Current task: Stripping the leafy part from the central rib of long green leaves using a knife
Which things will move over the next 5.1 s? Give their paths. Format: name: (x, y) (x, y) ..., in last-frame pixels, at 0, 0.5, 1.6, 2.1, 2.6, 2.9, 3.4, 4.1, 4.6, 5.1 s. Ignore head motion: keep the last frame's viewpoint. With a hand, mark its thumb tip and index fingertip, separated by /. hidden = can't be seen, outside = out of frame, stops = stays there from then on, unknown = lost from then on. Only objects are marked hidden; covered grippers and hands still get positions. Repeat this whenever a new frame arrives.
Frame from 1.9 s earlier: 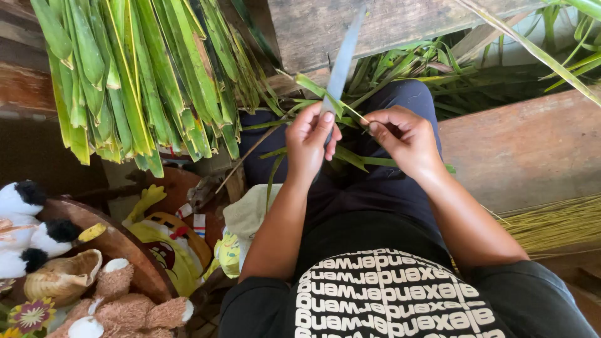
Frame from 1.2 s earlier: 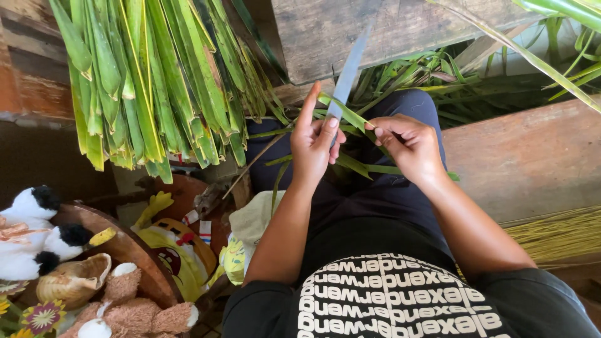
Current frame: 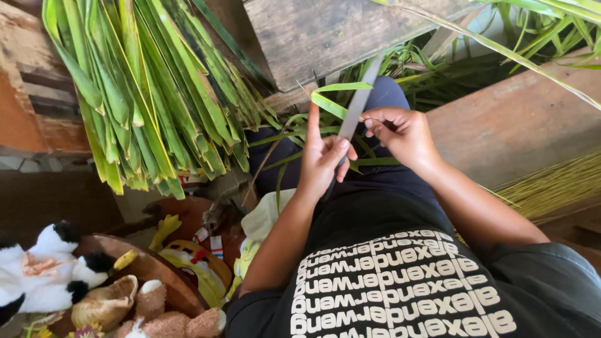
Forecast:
black-handled knife: (350, 122) (358, 117) (359, 81) (356, 94) (344, 101) (337, 117) (322, 96) (328, 96) (336, 119) (302, 121)
long green leaf with thin rib: (344, 114) (347, 109) (387, 107) (376, 118) (369, 124) (372, 126) (380, 107) (365, 107) (365, 107) (384, 100)
left hand: (344, 141)/(312, 103) (349, 133)/(324, 93) (355, 100)/(343, 73) (356, 111)/(347, 83) (338, 112)/(337, 99) (328, 104)/(338, 94) (319, 115)/(309, 86) (335, 116)/(315, 94) (341, 138)/(313, 97) (315, 135)/(288, 114)
right hand: (369, 124)/(362, 121) (368, 121)/(363, 123) (398, 114)/(393, 111) (384, 125)/(378, 121) (375, 126)/(367, 126) (376, 129)/(369, 127) (388, 116)/(377, 109) (360, 112)/(354, 104) (356, 117)/(357, 117) (369, 105)/(370, 110)

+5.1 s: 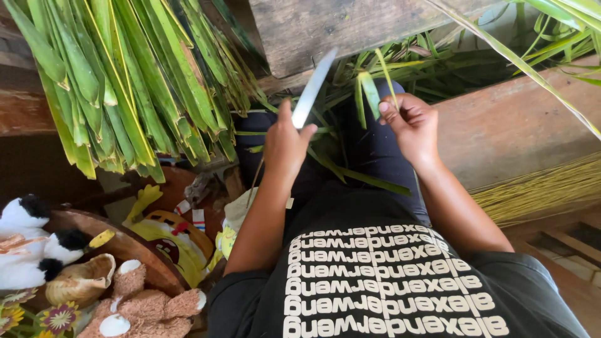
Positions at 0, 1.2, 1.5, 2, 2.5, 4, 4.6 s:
black-handled knife: (303, 110) (351, 116) (335, 106) (336, 102) (343, 105) (362, 117) (362, 118)
long green leaf with thin rib: (395, 101) (363, 111) (362, 113) (363, 114) (362, 111) (375, 110) (373, 112)
left hand: (316, 127)/(288, 100) (351, 127)/(347, 85) (336, 115)/(334, 76) (337, 111)/(335, 76) (343, 113)/(341, 81) (360, 132)/(357, 88) (362, 131)/(360, 90)
right hand: (379, 104)/(379, 110) (363, 115)/(359, 116) (365, 114)/(358, 116) (368, 116)/(360, 116) (363, 112)/(357, 110) (375, 109)/(368, 107) (374, 111)/(367, 111)

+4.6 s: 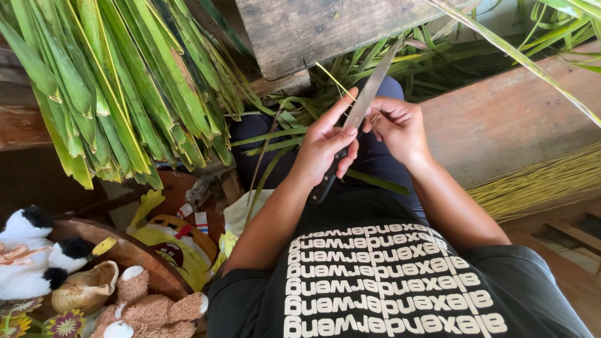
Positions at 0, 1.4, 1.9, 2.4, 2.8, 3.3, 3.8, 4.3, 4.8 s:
black-handled knife: (355, 118) (301, 82) (383, 133) (382, 135) (368, 118) (341, 88) (424, 129) (458, 135) (475, 153)
long green leaf with thin rib: (366, 111) (364, 114) (392, 124) (397, 123) (396, 125) (443, 166) (488, 152) (496, 138) (499, 157)
left hand: (356, 131)/(351, 90) (303, 91)/(289, 57) (382, 143)/(383, 103) (383, 142)/(381, 107) (370, 124)/(365, 91) (343, 96)/(335, 69) (422, 150)/(421, 144) (457, 152)/(459, 144) (475, 169)/(477, 162)
right hand: (367, 110)/(361, 110) (371, 122)/(364, 119) (389, 126)/(387, 123) (396, 128)/(393, 126) (399, 129)/(395, 126) (412, 144)/(409, 141) (443, 153)/(440, 150) (526, 144)/(576, 147) (514, 148)/(524, 145)

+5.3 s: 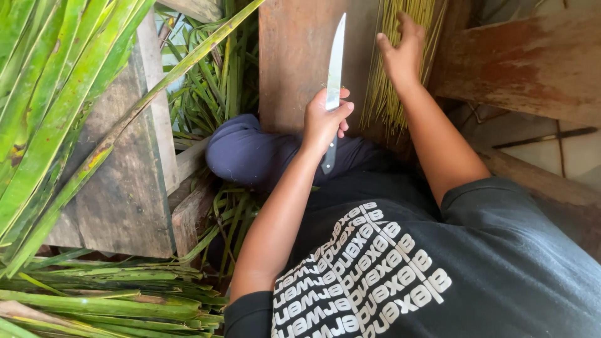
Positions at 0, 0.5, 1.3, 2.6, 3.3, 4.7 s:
black-handled knife: (333, 95) (309, 116) (219, 227) outside (160, 289) (212, 220)
long green leaf with thin rib: hidden hidden hidden (115, 311) (107, 243) (154, 227)
left hand: (348, 109)/(347, 94) (327, 129)/(325, 118) (223, 241)/(215, 224) outside (171, 295)/(174, 283) (214, 229)/(198, 211)
right hand: (381, 35)/(400, 11) (309, 73)/(313, 83) (194, 204)/(207, 207) (126, 314)/(138, 301) (161, 242)/(157, 234) (197, 216)/(204, 221)

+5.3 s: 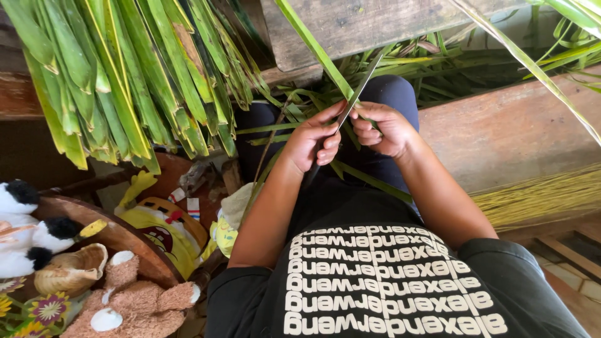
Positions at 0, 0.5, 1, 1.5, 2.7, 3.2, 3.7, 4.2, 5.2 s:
black-handled knife: (345, 115) (345, 116) (346, 117) (322, 102) (326, 102) (346, 109) (331, 103) (318, 99) (330, 100)
long green leaf with thin rib: (324, 61) (325, 69) (328, 67) (321, 73) (315, 78) (331, 84) (324, 85) (317, 85) (329, 85)
left hand: (334, 126)/(343, 101) (338, 127)/(342, 104) (341, 126)/(343, 103) (324, 105)/(319, 80) (326, 109)/(321, 82) (343, 120)/(339, 96) (331, 112)/(322, 87) (320, 105)/(309, 81) (328, 107)/(321, 84)
right hand: (360, 107)/(356, 113) (358, 106)/(357, 111) (362, 109)/(361, 114) (363, 120)/(358, 124) (361, 124)/(360, 121) (355, 114)/(352, 109) (356, 117)/(348, 110) (364, 123)/(359, 120) (367, 114)/(362, 111)

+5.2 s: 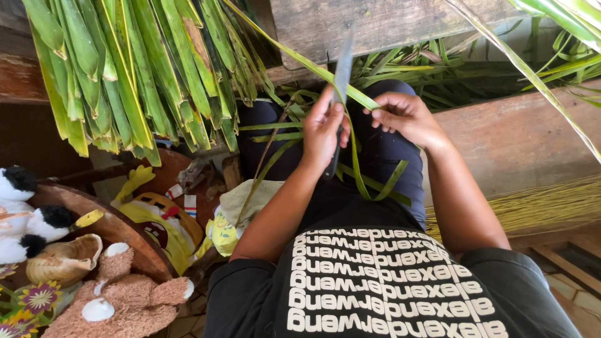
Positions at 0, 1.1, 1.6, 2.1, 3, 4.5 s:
black-handled knife: (339, 100) (346, 100) (334, 93) (334, 94) (346, 96) (250, 174)
long green leaf with thin rib: (338, 84) (345, 81) (344, 83) (343, 83) (341, 78) (300, 62)
left hand: (337, 106)/(331, 83) (346, 107)/(340, 81) (333, 100)/(325, 73) (332, 101)/(325, 73) (339, 110)/(338, 80) (286, 111)/(281, 76)
right hand: (374, 114)/(370, 112) (376, 105)/(373, 108) (376, 109)/(370, 108) (359, 97)/(356, 95) (358, 94)/(355, 96) (347, 106)/(339, 101)

